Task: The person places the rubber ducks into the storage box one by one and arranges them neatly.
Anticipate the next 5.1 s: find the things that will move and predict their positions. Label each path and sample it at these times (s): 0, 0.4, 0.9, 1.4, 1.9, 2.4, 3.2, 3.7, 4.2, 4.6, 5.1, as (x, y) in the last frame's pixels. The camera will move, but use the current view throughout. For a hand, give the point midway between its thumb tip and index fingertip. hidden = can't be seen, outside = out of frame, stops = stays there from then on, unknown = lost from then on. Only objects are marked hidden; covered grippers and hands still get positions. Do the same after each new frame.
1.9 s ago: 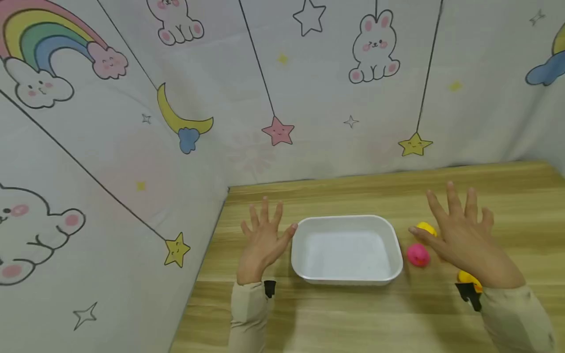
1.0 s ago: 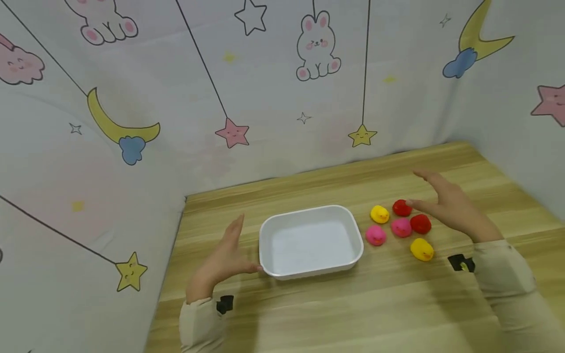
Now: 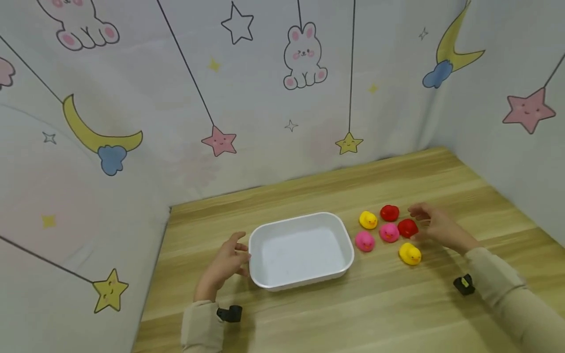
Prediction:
red rubber duck: (407, 227) (407, 228) (408, 226) (405, 210) (376, 203) (343, 196) (285, 214) (268, 230) (268, 243) (268, 247) (271, 251)
left hand: (244, 243) (248, 247) (249, 252) stops
right hand: (400, 222) (397, 226) (398, 225) (396, 210) (369, 203) (334, 195) (278, 212) (262, 231) (261, 243) (262, 247) (267, 252)

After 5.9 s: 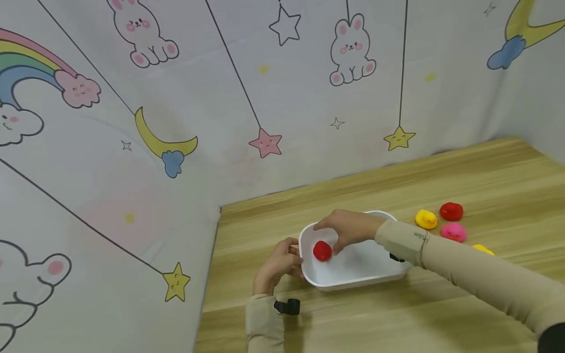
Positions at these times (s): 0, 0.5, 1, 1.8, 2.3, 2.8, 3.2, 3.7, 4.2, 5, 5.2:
yellow rubber duck: (426, 220) (426, 220) (426, 220) (426, 220) (423, 221) (415, 211) (403, 203) (383, 203) (356, 216) (340, 232) (342, 238)
right hand: (317, 242) (331, 223) (377, 203) (415, 215) (415, 220) (407, 212) (393, 204) (375, 204) (349, 218) (334, 233) (337, 240)

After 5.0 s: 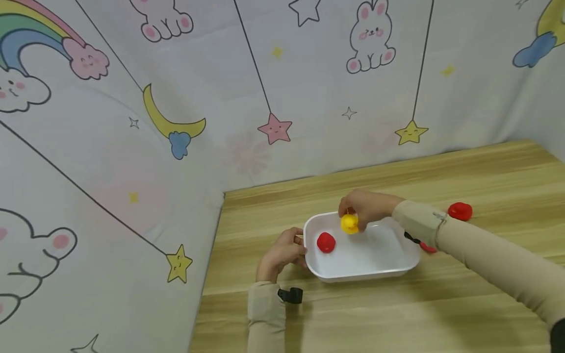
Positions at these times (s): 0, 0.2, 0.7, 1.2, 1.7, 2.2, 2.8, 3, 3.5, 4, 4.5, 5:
yellow rubber duck: (350, 224) (351, 230) (355, 237) stops
red rubber duck: (460, 211) (460, 211) (460, 211) (460, 211) (460, 211) (460, 211) (460, 211) (460, 211) (460, 211) (460, 214) (460, 213) (449, 198)
right hand: (343, 225) (345, 232) (349, 236) (349, 237) (351, 227) (376, 201) (429, 196) (446, 199) (460, 204) (451, 212) (448, 211) (440, 195)

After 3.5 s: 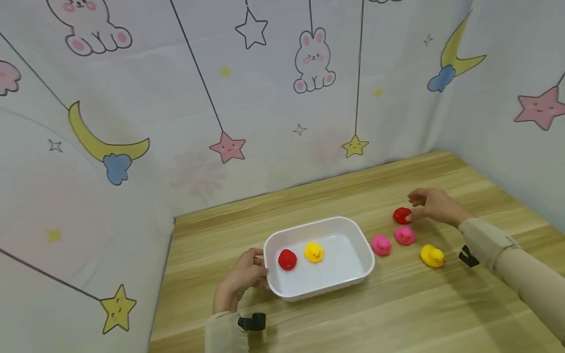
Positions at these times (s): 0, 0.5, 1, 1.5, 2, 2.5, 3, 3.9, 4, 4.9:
red rubber duck: (403, 216) (399, 216) (399, 214) (390, 202) (373, 197) (351, 197) (334, 219) (336, 240) stops
right hand: (398, 206) (393, 214) (390, 213) (382, 200) (366, 197) (345, 199) (327, 219) (328, 243) (329, 244) (350, 221)

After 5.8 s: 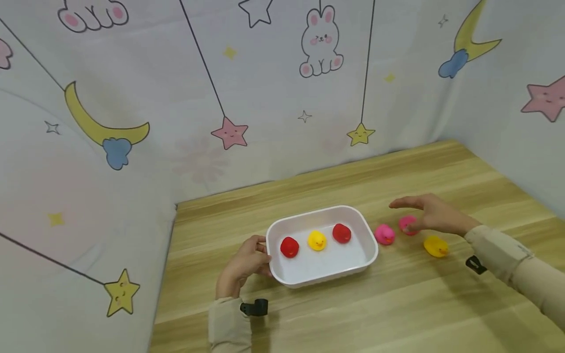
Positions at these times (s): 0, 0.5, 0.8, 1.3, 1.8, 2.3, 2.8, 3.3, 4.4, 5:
pink rubber duck: (408, 225) (408, 225) (407, 225) (404, 220) (401, 208) (391, 200) (371, 199) (341, 206) (293, 241) (295, 261)
right hand: (389, 216) (398, 221) (396, 223) (395, 218) (393, 206) (384, 197) (364, 198) (335, 206) (285, 242) (289, 263)

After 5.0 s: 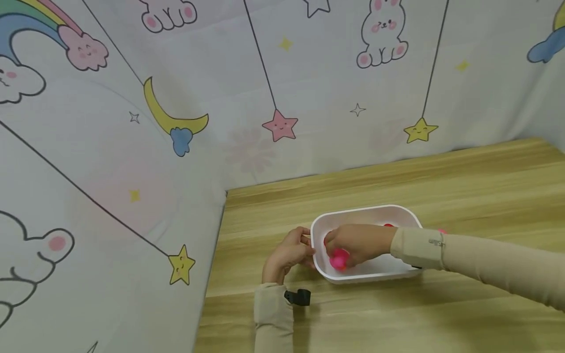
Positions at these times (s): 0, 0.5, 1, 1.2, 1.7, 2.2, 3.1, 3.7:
yellow rubber duck: (509, 261) (509, 261) (509, 261) (509, 261) (509, 261) (509, 261) (512, 256) (502, 252)
right hand: (334, 261) (334, 264) (342, 251) (358, 242) (405, 229) (445, 232) (491, 253) (483, 248)

